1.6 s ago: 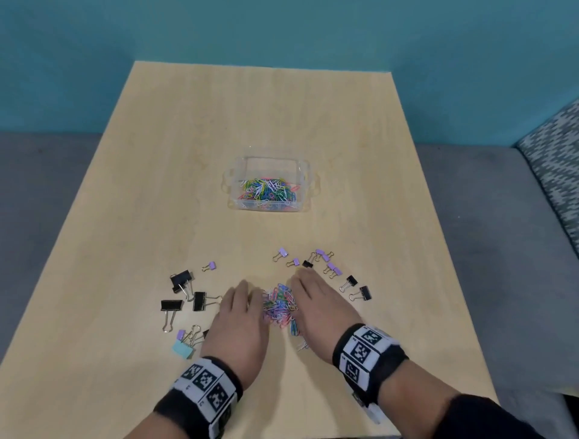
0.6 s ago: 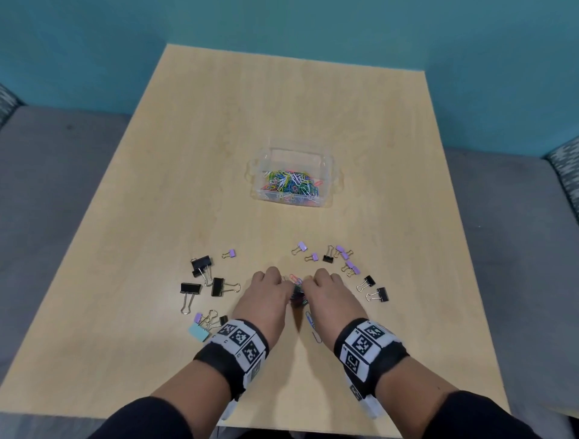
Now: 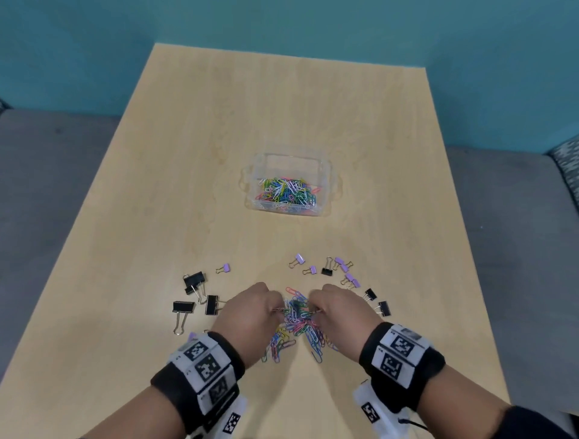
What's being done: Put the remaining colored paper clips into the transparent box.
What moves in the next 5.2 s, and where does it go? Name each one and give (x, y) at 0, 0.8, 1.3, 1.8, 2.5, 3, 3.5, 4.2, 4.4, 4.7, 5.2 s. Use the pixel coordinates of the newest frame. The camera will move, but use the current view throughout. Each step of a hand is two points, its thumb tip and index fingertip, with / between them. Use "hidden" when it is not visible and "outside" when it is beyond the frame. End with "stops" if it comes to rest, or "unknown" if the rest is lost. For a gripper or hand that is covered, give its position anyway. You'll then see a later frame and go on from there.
pile of colored paper clips: (297, 321) (294, 319) (290, 315) (298, 323) (294, 315) (296, 318) (292, 319) (289, 324) (294, 331) stops
left hand: (283, 308)/(281, 310) (269, 218)/(270, 206) (280, 369)/(281, 322) (282, 354)/(282, 304) (262, 332)/(273, 324) (279, 299)/(283, 299) (282, 184)/(285, 178) (283, 347)/(279, 306) (267, 376)/(275, 320) (273, 356)/(284, 313) (249, 332)/(272, 328)
right hand: (317, 310)/(317, 316) (325, 220)/(319, 212) (298, 326)/(301, 292) (308, 347)/(312, 296) (334, 323)/(313, 310) (317, 296)/(319, 297) (302, 179)/(306, 176) (297, 350)/(299, 303) (322, 369)/(311, 319) (329, 361)/(306, 317) (339, 339)/(311, 316)

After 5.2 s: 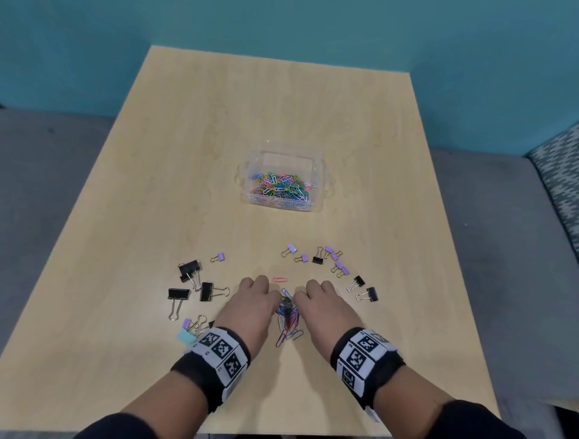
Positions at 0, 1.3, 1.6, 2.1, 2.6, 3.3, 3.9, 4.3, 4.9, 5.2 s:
pile of colored paper clips: (288, 315) (288, 311) (288, 311) (287, 312) (283, 310) (284, 301) (287, 304) stops
left hand: (243, 317)/(265, 313) (264, 190)/(265, 178) (264, 348)/(268, 350) (253, 357)/(256, 307) (268, 328)/(276, 291) (253, 316)/(268, 312) (262, 295)/(271, 294) (271, 177)/(275, 170) (264, 348)/(255, 353) (267, 331)/(271, 315)
right hand: (329, 320)/(302, 301) (310, 189)/(304, 180) (331, 351)/(330, 357) (332, 357)/(326, 308) (301, 326)/(290, 293) (319, 313)/(296, 301) (318, 289)/(309, 292) (302, 181)/(297, 177) (336, 347)/(327, 346) (312, 325)/(307, 313)

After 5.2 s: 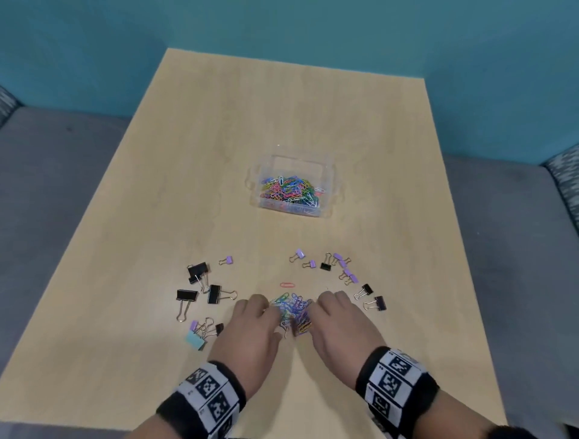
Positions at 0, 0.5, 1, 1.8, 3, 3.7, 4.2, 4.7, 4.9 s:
pile of colored paper clips: (293, 312) (296, 315) (294, 314) (291, 312) (317, 315) (322, 319) (322, 320) (297, 315) (289, 315)
left hand: (274, 337)/(277, 320) (266, 348)/(267, 303) (273, 312)/(284, 304) (278, 308)/(278, 311) (302, 319)/(305, 289) (314, 315)/(318, 279) (317, 307)/(322, 276) (291, 347)/(292, 332) (276, 358)/(279, 330)
right hand: (318, 332)/(314, 321) (331, 352)/(324, 309) (312, 320)/(294, 302) (321, 315)/(303, 308) (370, 264)/(352, 243) (356, 233)/(340, 206) (381, 353)/(395, 327) (304, 324)/(313, 292) (304, 332)/(307, 300)

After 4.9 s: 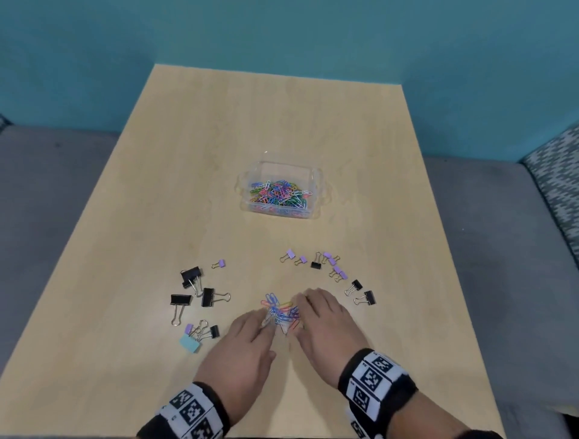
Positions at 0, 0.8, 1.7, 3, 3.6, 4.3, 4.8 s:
pile of colored paper clips: (281, 312) (286, 320) (293, 319) (287, 319) (285, 320) (294, 315) (290, 310)
left hand: (270, 355)/(272, 328) (277, 334)/(282, 303) (261, 314)/(270, 317) (269, 327)/(273, 308) (276, 335)/(282, 303) (256, 335)/(265, 328) (263, 232)/(264, 232)
right hand: (297, 328)/(298, 298) (307, 333)/(293, 300) (320, 310)/(311, 311) (310, 344)/(299, 308) (302, 334)/(290, 304) (329, 319)/(306, 311) (310, 233)/(314, 239)

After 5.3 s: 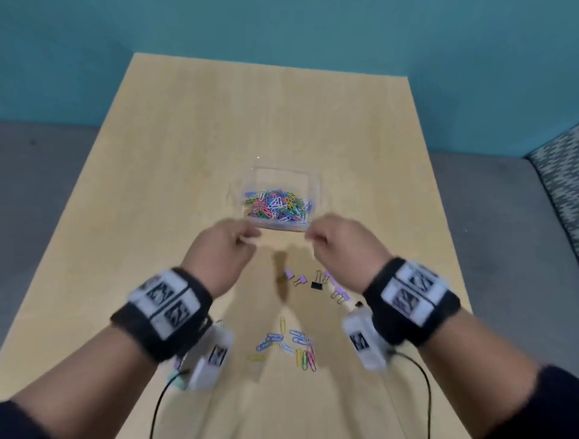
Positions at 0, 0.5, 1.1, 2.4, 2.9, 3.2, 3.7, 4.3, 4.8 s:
left hand: (250, 245)/(260, 237) (260, 360)/(265, 358) (270, 343)/(277, 334) (268, 319)/(273, 318) (260, 202)/(263, 193) (245, 352)/(273, 328) (265, 366)/(262, 337) (275, 352)/(283, 348) (270, 341)/(268, 346)
right hand: (322, 243)/(310, 241) (313, 361)/(302, 359) (317, 352)/(295, 330) (318, 315)/(318, 311) (304, 207)/(304, 197) (329, 353)/(306, 336) (324, 375)/(314, 342) (305, 343)/(302, 346) (337, 369)/(325, 353)

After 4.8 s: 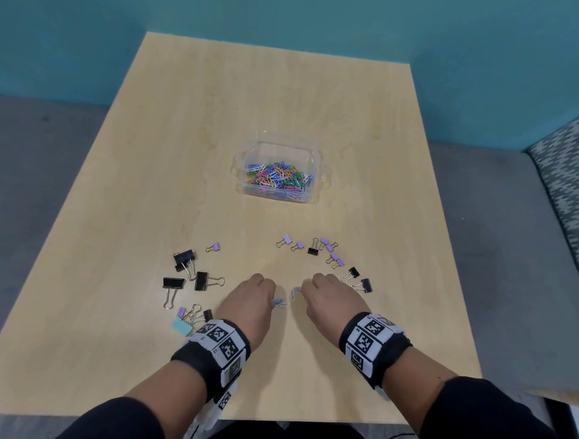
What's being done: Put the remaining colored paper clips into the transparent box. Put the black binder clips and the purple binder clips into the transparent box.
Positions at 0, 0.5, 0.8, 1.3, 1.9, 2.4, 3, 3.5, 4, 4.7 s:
left hand: (268, 297)/(266, 300) (269, 240)/(259, 245) (269, 163)/(266, 158) (261, 317)/(266, 293) (264, 300)/(265, 302) (248, 311)/(266, 302) (246, 331)/(261, 315) (243, 337)/(261, 319) (257, 234)/(258, 227) (165, 224)/(172, 219)
right hand: (329, 325)/(318, 310) (319, 245)/(319, 250) (301, 164)/(301, 163) (288, 310)/(285, 291) (289, 300)/(276, 300) (309, 307)/(293, 295) (321, 302)/(300, 293) (315, 250)/(313, 244) (321, 170)/(320, 158) (376, 291)/(369, 286)

